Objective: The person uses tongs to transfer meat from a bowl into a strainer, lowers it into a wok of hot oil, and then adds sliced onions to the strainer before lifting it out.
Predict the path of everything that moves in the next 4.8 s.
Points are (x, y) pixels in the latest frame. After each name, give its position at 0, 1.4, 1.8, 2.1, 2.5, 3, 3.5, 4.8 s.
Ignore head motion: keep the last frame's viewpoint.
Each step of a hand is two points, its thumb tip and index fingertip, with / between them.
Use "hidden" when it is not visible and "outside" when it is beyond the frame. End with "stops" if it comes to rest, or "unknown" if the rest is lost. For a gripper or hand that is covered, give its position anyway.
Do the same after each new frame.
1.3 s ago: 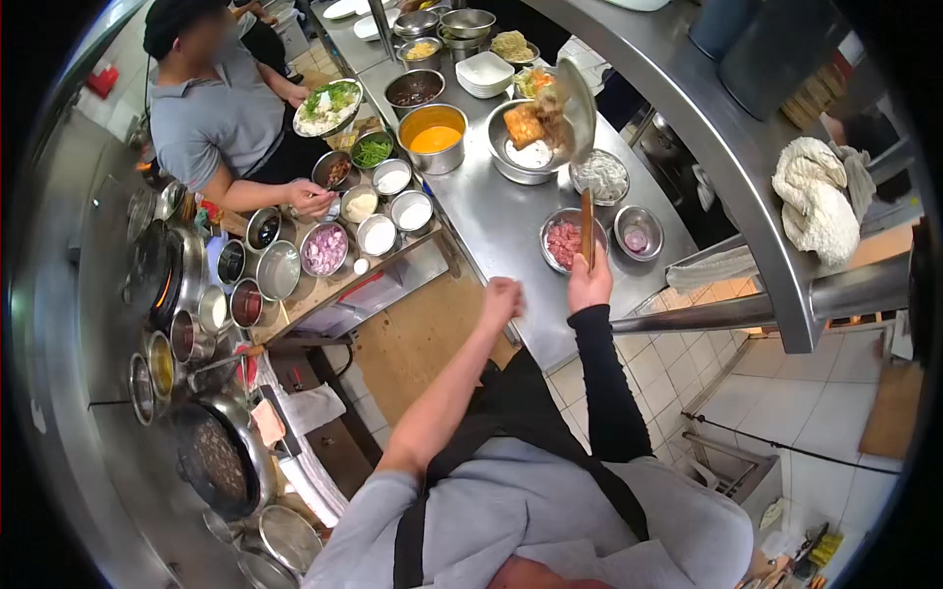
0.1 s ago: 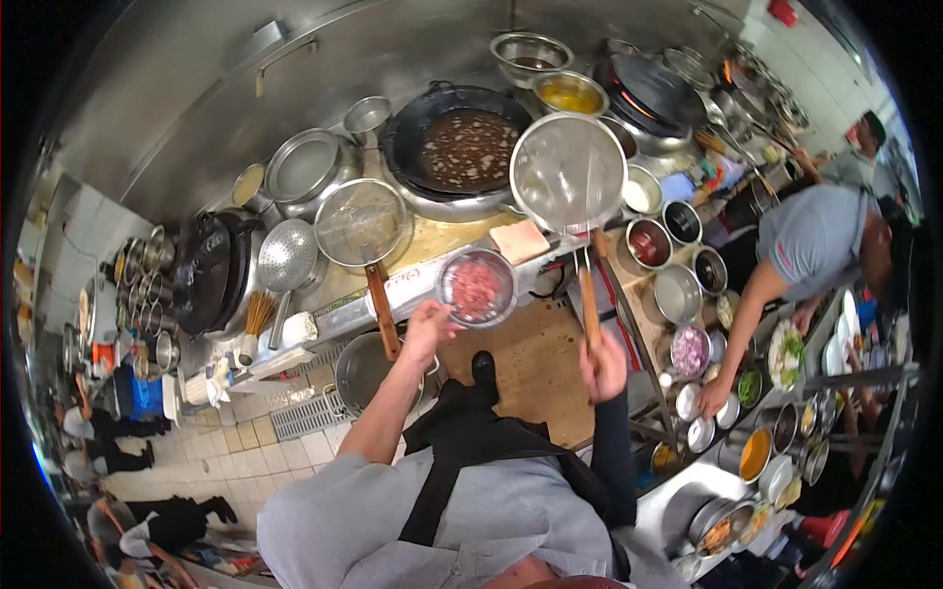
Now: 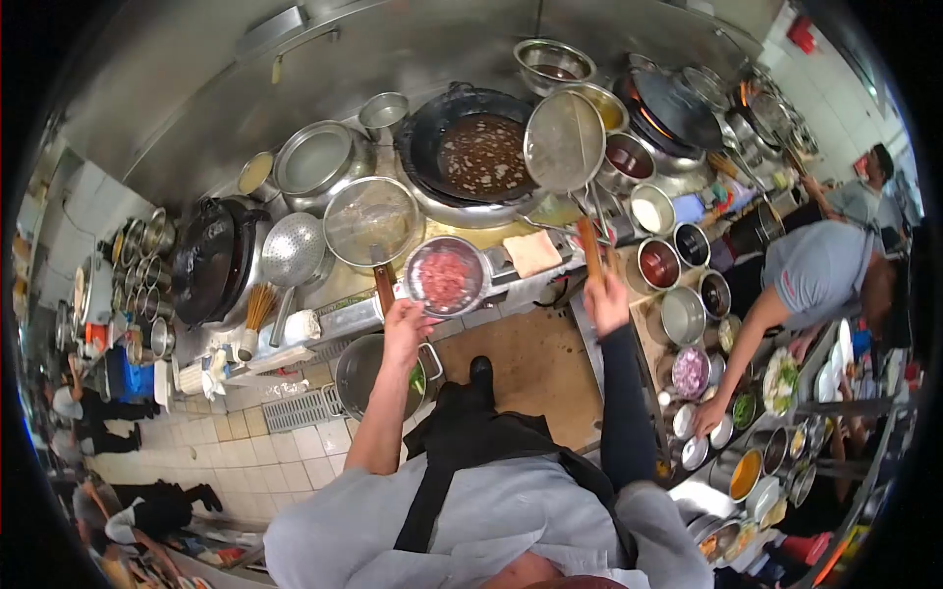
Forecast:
small mesh strainer with wooden handle: (564, 144) (352, 159) (388, 218) stops
shallow steel meat bowl: (446, 277) (379, 260) (390, 287) (399, 299) (410, 302) (427, 281) (440, 259) (458, 186)
metal tongs: (551, 227) (551, 227) (551, 227) (551, 227) (551, 227) (558, 229) (570, 216) (503, 124)
raw meat pieces: (443, 277) (379, 262) (391, 288) (402, 299) (413, 302) (428, 282) (442, 260) (455, 190)
left hand: (420, 303)/(418, 305) (378, 317)/(378, 320) (387, 346)/(386, 349) (388, 362)/(388, 365) (391, 364)/(390, 368) (404, 337)/(405, 340) (417, 309)/(418, 312) (442, 222)/(441, 228)
right hand: (591, 279)/(588, 273) (430, 197)/(420, 174) (462, 279)/(458, 292) (551, 299)/(551, 294) (549, 298)/(544, 290) (592, 241)/(600, 223) (575, 234)/(592, 235) (532, 126)/(538, 119)

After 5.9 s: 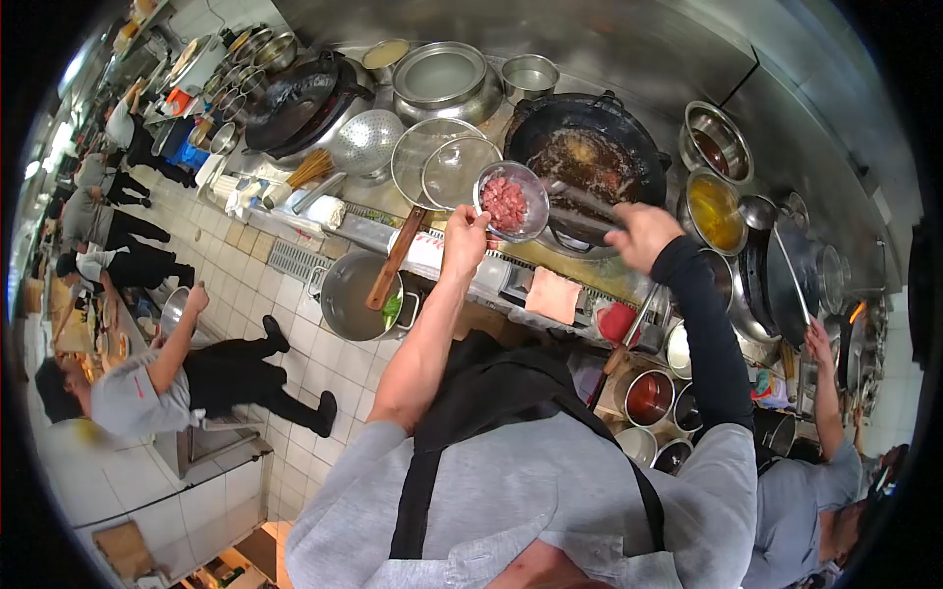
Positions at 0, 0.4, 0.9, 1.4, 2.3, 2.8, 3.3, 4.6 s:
shallow steel meat bowl: (510, 202) (510, 203) (507, 198) (507, 200) (502, 199) (490, 198) (476, 193) (499, 200)
metal tongs: (585, 209) (603, 208) (607, 180) (587, 204) (567, 210) (592, 179) (608, 148) (594, 193)
raw meat pieces: (504, 203) (504, 206) (501, 201) (501, 203) (497, 200) (483, 202) (467, 193) (493, 203)
left hand: (488, 214)/(482, 220) (486, 216)/(481, 221) (484, 210)/(480, 215) (483, 212)/(480, 216) (477, 211)/(473, 217) (469, 210)/(465, 216) (453, 208)/(449, 214) (476, 210)/(471, 216)
right hand: (616, 236)/(625, 219) (645, 234)/(645, 219) (633, 205)/(642, 199) (626, 221)/(628, 209) (608, 227)/(612, 218) (617, 188)/(628, 192) (627, 163)/(636, 154) (633, 220)/(637, 206)

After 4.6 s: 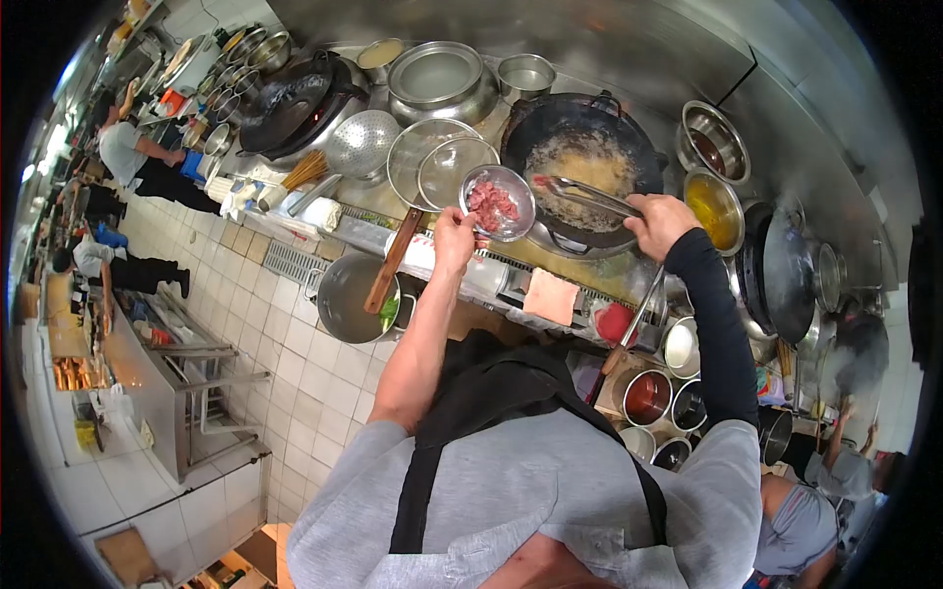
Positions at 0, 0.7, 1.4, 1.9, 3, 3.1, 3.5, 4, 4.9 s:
shallow steel meat bowl: (497, 203) (511, 201) (510, 190) (507, 198) (538, 203) (537, 204) (518, 197) (538, 172) (549, 190)
metal tongs: (592, 196) (580, 209) (586, 171) (611, 208) (581, 213) (576, 214) (603, 174) (625, 138) (603, 204)
raw meat pieces: (491, 206) (502, 202) (498, 188) (496, 199) (525, 203) (524, 205) (527, 195) (540, 176) (544, 193)
left hand: (474, 213)/(469, 219) (488, 212)/(482, 218) (488, 197)/(480, 204) (482, 206)/(477, 211) (510, 209)/(504, 214) (510, 211)/(504, 215) (495, 202)/(489, 209) (519, 173)/(511, 180) (529, 191)/(520, 195)
right hand: (632, 225)/(637, 210) (618, 230)/(623, 221) (634, 192)/(634, 172) (630, 232)/(641, 222) (617, 238)/(623, 218) (614, 239)/(615, 222) (638, 193)/(641, 186) (647, 158)/(656, 151) (632, 228)/(639, 210)

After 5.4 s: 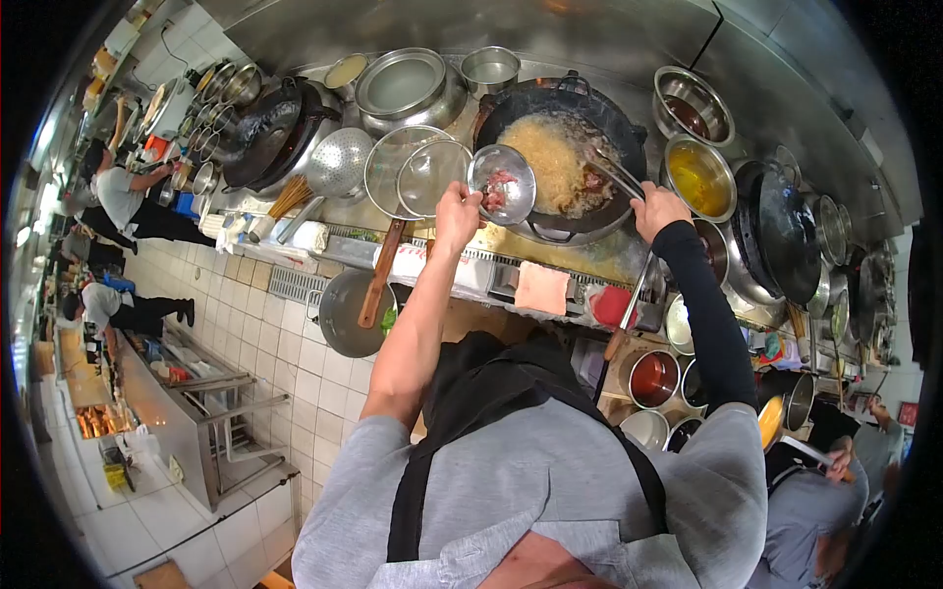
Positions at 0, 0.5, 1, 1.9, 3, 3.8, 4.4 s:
shallow steel meat bowl: (501, 184) (496, 189) (498, 181) (528, 178) (411, 230) (557, 423) outside
metal tongs: (617, 175) (592, 165) (579, 155) (591, 205) (613, 292) hidden hidden
left hand: (478, 192)/(473, 200) (474, 199)/(469, 205) (474, 192)/(470, 199) (500, 190)/(493, 194) (381, 256)/(381, 258) (534, 400)/(531, 397) (503, 587)/(507, 573)
right hand: (639, 204)/(649, 192) (622, 185)/(627, 177) (611, 185)/(620, 169) (619, 233)/(627, 219) (620, 320)/(641, 324) (481, 471)/(487, 470) (440, 523)/(445, 521)

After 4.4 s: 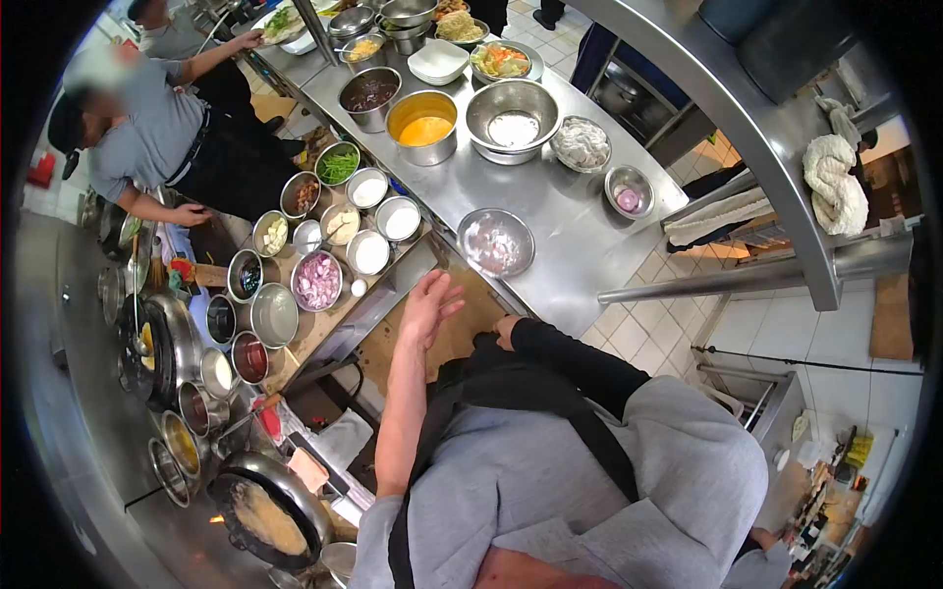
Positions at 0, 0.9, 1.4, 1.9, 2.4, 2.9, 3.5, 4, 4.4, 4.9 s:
small mesh strainer with wooden handle: (343, 564) (343, 564) (343, 564) outside outside (323, 588) outside stops
small steel onion bowl: (629, 193) (629, 193) (629, 193) (629, 193) (629, 193) (623, 195) (564, 218) (556, 223) stops
sliced red onion: (628, 199) (628, 199) (628, 199) (628, 199) (628, 199) (628, 199) (557, 223) (555, 228) (552, 224) (550, 221)
left hand: (446, 277)/(444, 273) (423, 484)/(428, 481) (414, 561)/(409, 547) (368, 558)/(366, 550) (316, 541)/(307, 533) (304, 533)/(293, 526) (319, 545)/(309, 536) stops
right hand: (499, 345)/(499, 333) (411, 379)/(406, 372) (379, 513)/(379, 503) (372, 563)/(379, 559) (380, 308)/(379, 307) (598, 212)/(610, 206) (554, 229)/(569, 213) (558, 224)/(560, 218) (556, 220)/(562, 216) (554, 218)/(564, 212)

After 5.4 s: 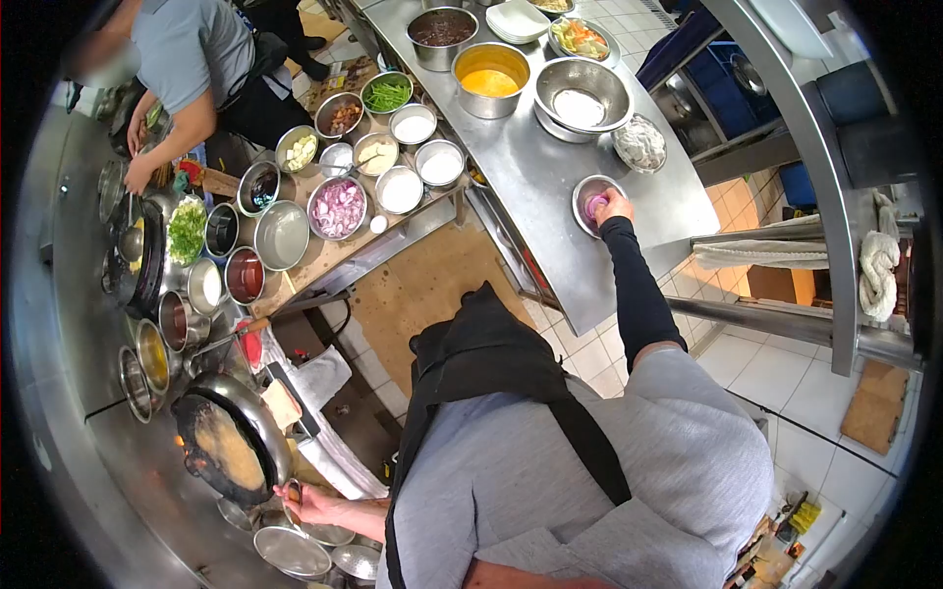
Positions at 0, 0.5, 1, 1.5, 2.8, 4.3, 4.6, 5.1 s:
small mesh strainer with wooden handle: (292, 552) (290, 551) (270, 544) (251, 522) (219, 445) stops
small steel onion bowl: (600, 205) (600, 205) (585, 211) (259, 506) (255, 414) hidden hidden hidden
sliced red onion: (597, 206) (596, 207) (585, 212) (287, 421) (205, 476) hidden hidden hidden
left hand: (282, 498)/(275, 488) (281, 496)/(275, 487) (283, 499)/(277, 485) (317, 535)/(317, 529) (263, 477)/(268, 472) (333, 383)/(328, 379) (326, 394)/(333, 391) (402, 503)/(392, 486)
right hand: (601, 202)/(605, 197) (612, 205)/(612, 196) (595, 234)/(601, 234) (301, 392)/(295, 389) (312, 333)/(306, 324) (317, 381)/(323, 373) (328, 389)/(329, 378) (317, 367)/(317, 362)

